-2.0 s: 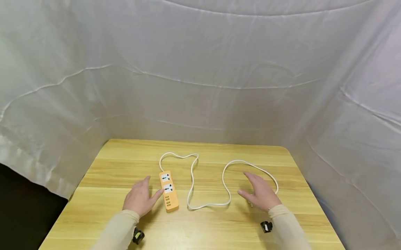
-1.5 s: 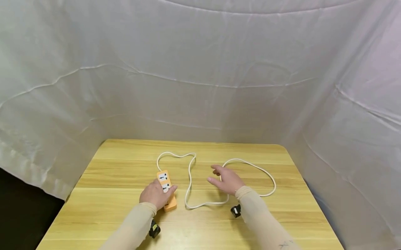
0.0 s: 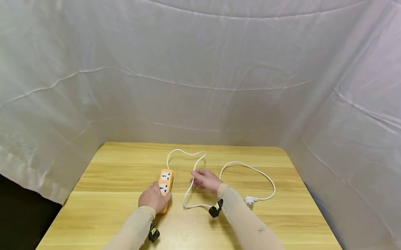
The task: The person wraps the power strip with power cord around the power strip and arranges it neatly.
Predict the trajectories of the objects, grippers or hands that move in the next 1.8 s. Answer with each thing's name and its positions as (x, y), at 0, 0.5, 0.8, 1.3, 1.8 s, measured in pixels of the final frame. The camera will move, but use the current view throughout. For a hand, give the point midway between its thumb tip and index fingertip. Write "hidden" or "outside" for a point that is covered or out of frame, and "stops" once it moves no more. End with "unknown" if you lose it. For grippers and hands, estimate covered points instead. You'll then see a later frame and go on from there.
orange power strip with white cord: (164, 190) (168, 178) (169, 170) (172, 167) (178, 169)
left hand: (166, 190) (170, 177) (171, 169) (174, 166) (179, 169)
right hand: (193, 174) (204, 171) (211, 175) (231, 172) (234, 174)

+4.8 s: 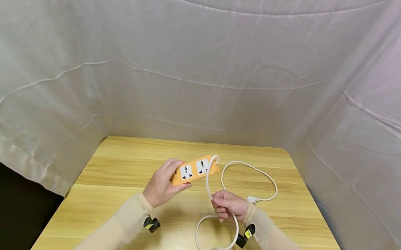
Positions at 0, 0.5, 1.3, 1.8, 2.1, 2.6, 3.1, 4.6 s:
orange power strip with white cord: (185, 173) (180, 171) (197, 204) (193, 202) (191, 198) (191, 188) (188, 177) (185, 169)
left hand: (191, 174) (186, 173) (199, 206) (194, 205) (192, 199) (192, 190) (190, 179) (188, 171)
right hand: (217, 203) (226, 199) (214, 189) (214, 184) (211, 182) (203, 182) (198, 181) (199, 205)

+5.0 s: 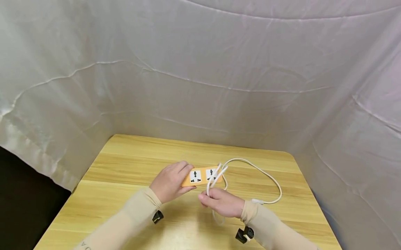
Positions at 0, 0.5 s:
right hand: (204, 202) (198, 211)

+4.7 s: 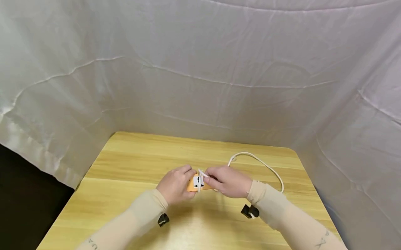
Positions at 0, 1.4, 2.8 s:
orange power strip with white cord: (197, 182) (194, 174) (197, 179)
left hand: (197, 182) (194, 173) (197, 180)
right hand: (207, 182) (201, 192) (201, 205)

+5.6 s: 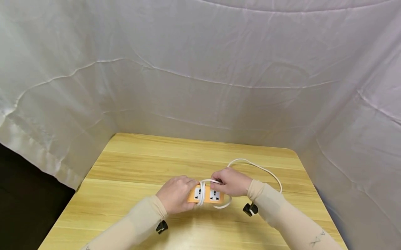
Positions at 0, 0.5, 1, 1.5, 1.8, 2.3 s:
orange power strip with white cord: (199, 194) (198, 189) (197, 182) (194, 176) stops
left hand: (199, 193) (198, 188) (195, 181) (193, 175) stops
right hand: (214, 187) (213, 186) (213, 185) (208, 190) (203, 192) (203, 196)

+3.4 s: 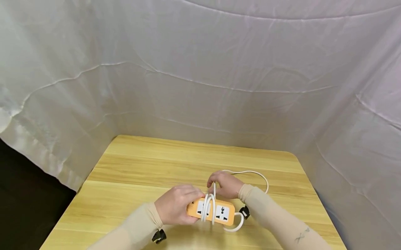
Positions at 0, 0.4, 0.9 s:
right hand: (210, 190) (214, 183) (215, 180)

